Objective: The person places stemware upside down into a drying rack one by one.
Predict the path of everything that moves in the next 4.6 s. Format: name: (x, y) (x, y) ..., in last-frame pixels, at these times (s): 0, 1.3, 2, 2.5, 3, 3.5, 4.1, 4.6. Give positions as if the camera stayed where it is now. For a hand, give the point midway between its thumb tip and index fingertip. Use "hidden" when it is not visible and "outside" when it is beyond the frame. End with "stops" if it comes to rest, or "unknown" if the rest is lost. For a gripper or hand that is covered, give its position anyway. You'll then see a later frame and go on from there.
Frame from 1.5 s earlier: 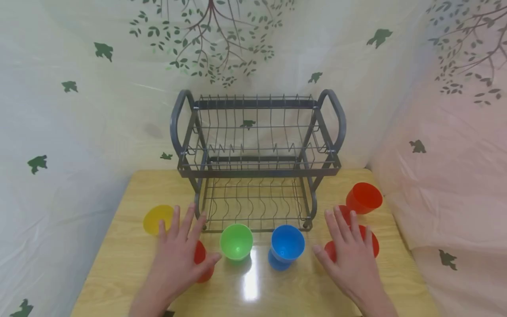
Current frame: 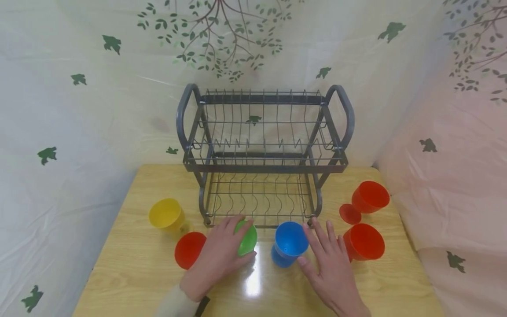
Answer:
green plastic wine glass: (247, 240) (216, 237) (237, 232) (255, 231) (268, 231) (277, 231) (281, 229) (296, 226)
left hand: (256, 235) (201, 230) (206, 224) (225, 221) (238, 222) (246, 223) (252, 221) (245, 219)
right hand: (301, 240) (301, 237) (308, 230) (301, 233) (289, 238) (288, 237) (291, 233) (303, 232)

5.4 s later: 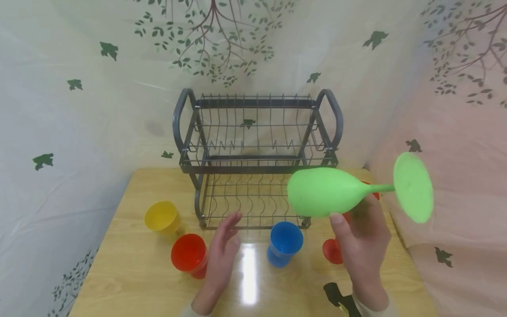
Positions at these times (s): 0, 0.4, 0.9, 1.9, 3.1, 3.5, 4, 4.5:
green plastic wine glass: (339, 191) (350, 162) (353, 126) (323, 102) (305, 114) stops
left hand: (239, 223) (240, 229) (240, 232) (239, 235) (237, 236) (235, 237) (237, 237) (271, 237)
right hand: (342, 197) (353, 168) (353, 131) (325, 106) (309, 116) (307, 117) (308, 116) (335, 122)

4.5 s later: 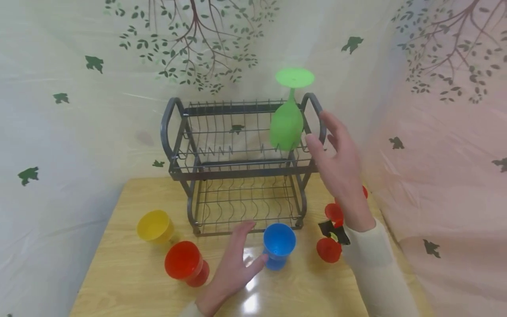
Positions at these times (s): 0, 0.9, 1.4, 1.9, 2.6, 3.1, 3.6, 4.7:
blue plastic wine glass: (278, 244) (278, 244) (281, 242) (275, 245) (266, 242) (257, 238) (253, 235) (254, 231)
left hand: (262, 238) (289, 239) (287, 240) (278, 241) (261, 238) (241, 232) (229, 230) (228, 226)
right hand: (316, 124) (333, 196) (329, 211) (327, 214) (315, 219) (309, 220) (310, 219) (292, 229)

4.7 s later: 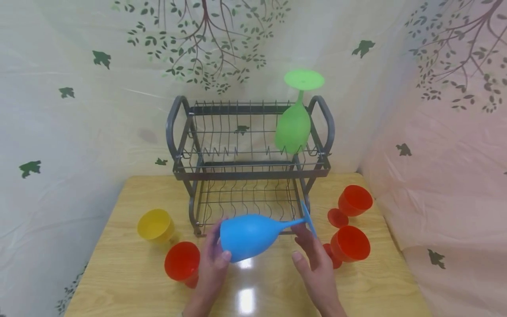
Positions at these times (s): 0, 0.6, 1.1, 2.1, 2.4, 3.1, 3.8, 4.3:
blue plastic wine glass: (257, 234) (264, 239) (267, 238) (286, 217) (292, 211) (294, 198) (295, 172) (292, 135)
left hand: (231, 228) (237, 230) (241, 231) (225, 238) (216, 237) (192, 204) (194, 184) (194, 185)
right hand: (296, 234) (280, 237) (278, 237) (297, 219) (303, 214) (304, 202) (306, 176) (300, 137)

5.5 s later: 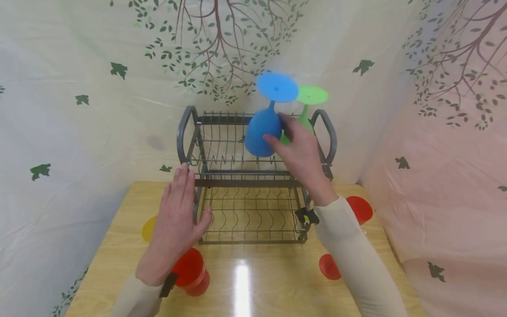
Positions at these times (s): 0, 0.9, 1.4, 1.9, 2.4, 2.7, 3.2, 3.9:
left hand: (202, 190) (202, 192) (201, 191) (201, 191) (201, 197) (196, 208) (193, 236) (202, 268)
right hand: (272, 125) (267, 129) (267, 130) (267, 130) (271, 132) (282, 139) (301, 172) (309, 210)

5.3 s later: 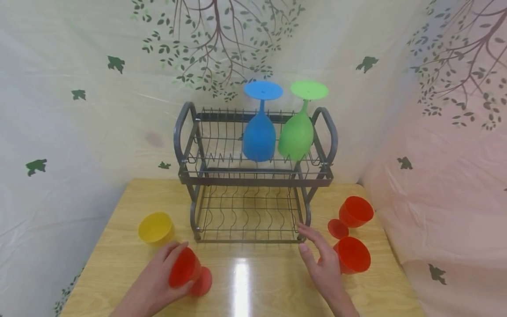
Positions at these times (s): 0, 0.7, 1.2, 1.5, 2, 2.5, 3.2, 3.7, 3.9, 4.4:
red plastic wine glass: (187, 270) (201, 264) (210, 258) (219, 258) (227, 253) (234, 249) (250, 251) stops
left hand: (193, 263) (196, 256) (193, 249) (198, 249) (204, 246) (211, 243) (227, 245) stops
right hand: (299, 235) (294, 234) (291, 234) (289, 237) (291, 240) (284, 248) (272, 251) (266, 248) stops

